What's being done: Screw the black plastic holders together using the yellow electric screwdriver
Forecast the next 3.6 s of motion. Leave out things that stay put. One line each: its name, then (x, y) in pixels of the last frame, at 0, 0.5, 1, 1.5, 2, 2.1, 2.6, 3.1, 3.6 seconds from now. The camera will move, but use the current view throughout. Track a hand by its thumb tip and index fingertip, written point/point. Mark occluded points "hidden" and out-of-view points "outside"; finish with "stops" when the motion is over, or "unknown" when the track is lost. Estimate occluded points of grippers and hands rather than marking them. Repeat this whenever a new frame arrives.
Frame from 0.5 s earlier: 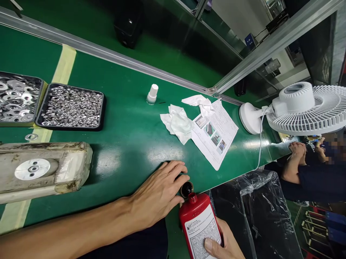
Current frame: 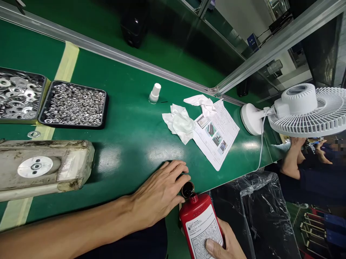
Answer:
red threadlocker bottle: (200, 226) (200, 225) (200, 224) (208, 225) (210, 226) (208, 224) (209, 224) (220, 222) (224, 223)

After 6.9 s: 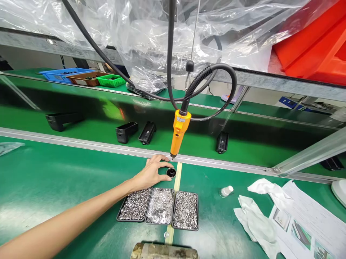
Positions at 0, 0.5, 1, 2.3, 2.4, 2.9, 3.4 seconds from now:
white nozzle cap: (227, 191) (227, 191) (227, 191) outside outside outside outside
left hand: (171, 179)/(174, 169) (170, 179)/(172, 165) (198, 253)/(198, 210) outside outside outside outside

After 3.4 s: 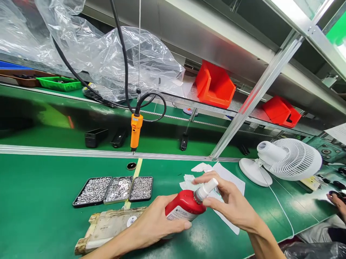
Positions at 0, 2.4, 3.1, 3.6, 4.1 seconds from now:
red threadlocker bottle: (181, 211) outside hidden hidden hidden

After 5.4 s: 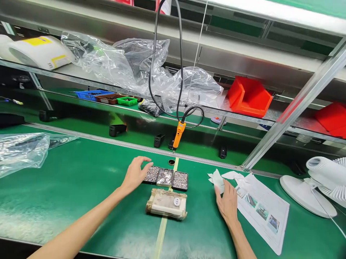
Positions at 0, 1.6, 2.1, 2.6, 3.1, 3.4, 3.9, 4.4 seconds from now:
black plastic holder: (159, 140) (160, 137) (136, 146) (142, 162) (142, 164) (142, 164) (142, 165) (147, 168)
left hand: (154, 163)/(152, 162) (164, 133)/(162, 133) (133, 144)/(136, 142) (140, 158)/(146, 157) (139, 159)/(145, 159) (140, 160)/(145, 159) (139, 159)/(144, 160) (153, 158)/(157, 160)

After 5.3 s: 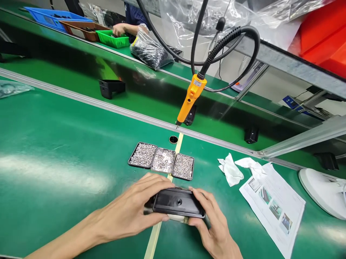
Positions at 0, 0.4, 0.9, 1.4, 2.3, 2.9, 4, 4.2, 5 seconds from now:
black plastic holder: (177, 203) (177, 203) (177, 202) (176, 199) (176, 198) (181, 196) (178, 196) stops
yellow electric screwdriver: (191, 99) (191, 99) (191, 99) (191, 99) (191, 99) (191, 99) (191, 99) (191, 99) (201, 117)
left hand: (164, 212)/(176, 186) (163, 211)/(174, 184) (166, 209)/(176, 184) (168, 211)/(173, 180) (162, 160)/(162, 164) (175, 191)/(178, 200) (147, 155)/(147, 154) (144, 158)/(145, 154) (144, 150)/(147, 154)
right hand: (193, 217)/(194, 191) (195, 220)/(193, 195) (193, 223)/(192, 195) (184, 218)/(192, 189) (184, 214)/(191, 186) (196, 228)/(199, 183) (214, 207)/(205, 180) (212, 179)/(206, 161) (190, 116)/(193, 109)

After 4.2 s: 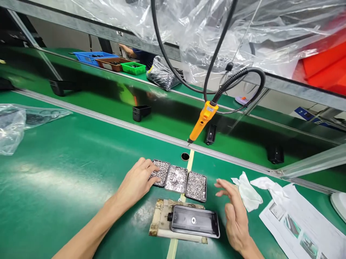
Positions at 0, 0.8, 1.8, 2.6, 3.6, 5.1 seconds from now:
black plastic holder: (194, 222) (194, 222) (194, 222) (194, 222) (203, 212) (201, 213)
yellow electric screwdriver: (203, 122) (215, 138) (254, 165) (241, 164) (210, 131) (206, 132)
small metal screw: hidden (162, 169) (187, 193) (182, 190) (182, 152) (181, 152)
left hand: (158, 176)/(159, 172) (159, 169)/(162, 172) (184, 193)/(188, 179) (182, 192)/(190, 179) (190, 217)/(198, 204) (192, 214)/(197, 208)
right hand: (228, 203)/(220, 183) (204, 138)/(206, 130) (225, 158)/(216, 162) (208, 158)/(205, 162) (196, 128)/(198, 133) (193, 128)/(196, 133)

